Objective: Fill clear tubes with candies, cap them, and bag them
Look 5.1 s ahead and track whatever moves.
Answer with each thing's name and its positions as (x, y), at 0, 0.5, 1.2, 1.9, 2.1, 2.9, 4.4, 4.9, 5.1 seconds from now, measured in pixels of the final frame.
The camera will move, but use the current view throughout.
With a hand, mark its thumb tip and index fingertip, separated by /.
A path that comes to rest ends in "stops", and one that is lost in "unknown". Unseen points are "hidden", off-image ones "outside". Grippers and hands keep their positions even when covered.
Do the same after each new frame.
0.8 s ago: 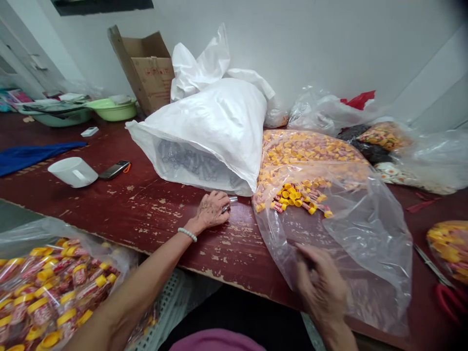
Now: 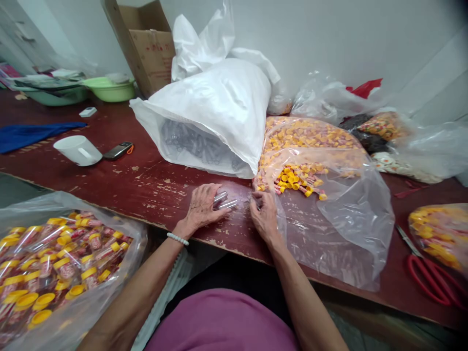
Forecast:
bunch of clear tubes: (225, 201) (219, 202) (217, 201) (204, 199) (205, 198) (225, 202) (233, 205) stops
left hand: (227, 207)/(221, 186) (202, 200)/(206, 192) (198, 202)/(197, 195) (193, 201)/(193, 187) (200, 204)/(198, 187) (235, 209)/(233, 198) (245, 217)/(243, 205) stops
right hand: (254, 200)/(252, 195) (251, 209)/(249, 196) (224, 203)/(232, 199) (219, 203)/(212, 198) (218, 202)/(213, 195) (218, 211)/(235, 188) (249, 197)/(248, 193) (248, 207)/(245, 197) (246, 208)/(244, 192)

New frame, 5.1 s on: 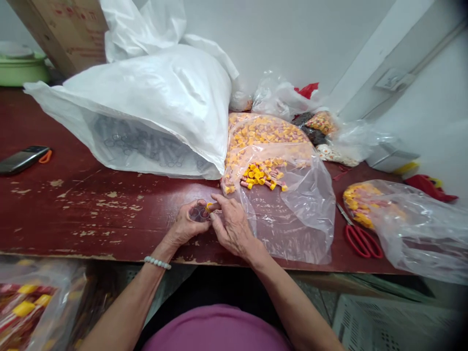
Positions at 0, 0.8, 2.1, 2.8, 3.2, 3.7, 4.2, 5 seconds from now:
bunch of clear tubes: (199, 212) (205, 214) (205, 212) (208, 210) (206, 210) (208, 212) (203, 212) (158, 252)
candy with yellow cap: hidden (224, 201) (207, 204) (208, 202) (206, 203) hidden hidden hidden
right hand: (215, 216)/(211, 198) (229, 202)/(222, 194) (226, 211)/(214, 204) (246, 194)/(238, 181) (248, 184)/(242, 181) (221, 210)/(206, 204) (216, 229)/(198, 211) (168, 277)/(161, 234)

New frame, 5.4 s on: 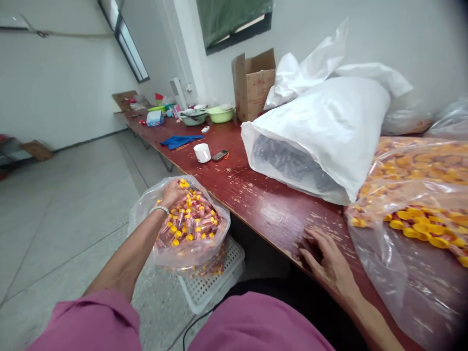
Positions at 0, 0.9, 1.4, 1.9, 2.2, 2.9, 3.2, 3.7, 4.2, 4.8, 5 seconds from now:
bunch of clear tubes: hidden hidden hidden (307, 190) (323, 226) (330, 230) (329, 228) (307, 217) (324, 229) (315, 230) (316, 230)
left hand: (191, 192)/(186, 185) (276, 172)/(289, 166) (286, 172)/(300, 172) (303, 196)/(318, 192) (325, 239)/(341, 231) (331, 241)/(344, 217) (324, 238)/(338, 215) (322, 227)/(316, 217) (325, 242)/(329, 222) (323, 242)/(329, 229) (324, 241)/(329, 230)
right hand: (305, 248)/(305, 231) (314, 239)/(306, 232) (317, 238)/(310, 229) (324, 232)/(325, 219) (348, 223)/(347, 212) (338, 219)/(331, 215) (355, 233)/(350, 219) (359, 236)/(356, 223) (325, 237)/(339, 221) (437, 235)/(446, 222) (400, 222)/(423, 214)

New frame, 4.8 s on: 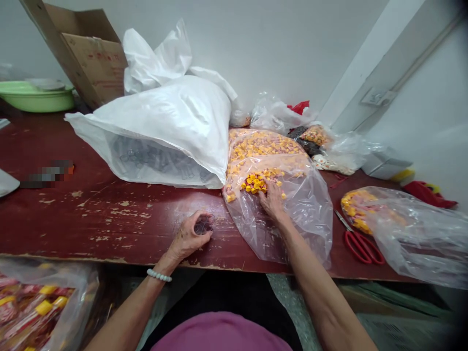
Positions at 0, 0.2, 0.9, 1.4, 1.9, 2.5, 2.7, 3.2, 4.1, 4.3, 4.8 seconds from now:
candy with yellow cap: hidden hidden hidden hidden (226, 213) (213, 220) (215, 222) (213, 220) hidden hidden (214, 220)
candy with yellow cap: hidden hidden hidden hidden (263, 211) (263, 211) (263, 211) (264, 209) (210, 227) stops
right hand: (261, 188)/(262, 179) (249, 187)/(255, 177) (251, 201)/(253, 197) (251, 204)/(250, 200) (232, 213)/(228, 209) (220, 215)/(212, 213) (213, 191)/(211, 184) (261, 204)/(262, 202) (200, 199)/(201, 188) (199, 198)/(199, 187) (254, 205)/(251, 199)

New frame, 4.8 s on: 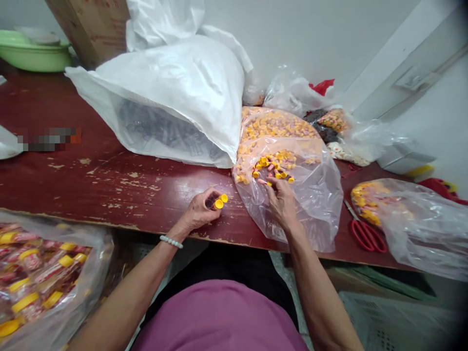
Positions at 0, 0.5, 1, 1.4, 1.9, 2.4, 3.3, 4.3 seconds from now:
bunch of clear tubes: (215, 202) (215, 202) (218, 201) (217, 200) (216, 203) (219, 202) (215, 200) (185, 235)
candy with yellow cap: (265, 182) (217, 195) (218, 195) (215, 196) (214, 198) (215, 197) hidden hidden
left hand: (219, 210)/(222, 199) (220, 210)/(220, 201) (219, 211)/(222, 202) (220, 211)/(223, 199) (219, 210)/(223, 200) (218, 211)/(223, 196) (221, 210)/(219, 192) (198, 238)/(195, 228)
right hand: (265, 186)/(263, 181) (225, 172)/(219, 164) (224, 165)/(223, 158) (219, 203)/(215, 185) (265, 179)/(261, 171) (259, 177)/(258, 173) (225, 210)/(215, 190) (180, 249)/(174, 221)

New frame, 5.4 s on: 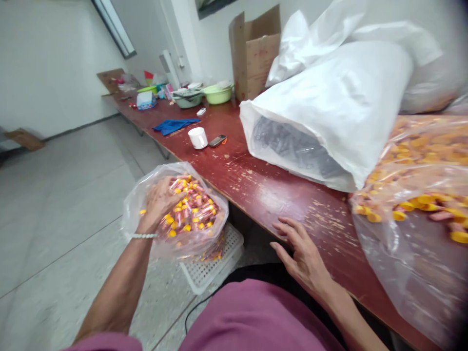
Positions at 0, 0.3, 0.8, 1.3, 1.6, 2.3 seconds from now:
left hand: (182, 192)/(175, 182) (238, 176)/(237, 167) (295, 154)/(302, 146) (297, 161)/(310, 159) (297, 169)/(305, 169) (300, 206)/(320, 196)
right hand: (277, 241)/(272, 226) (303, 218)/(297, 211) (311, 215)/(305, 208) (312, 215)/(305, 208) (312, 216)/(305, 209) (316, 212)/(311, 207)

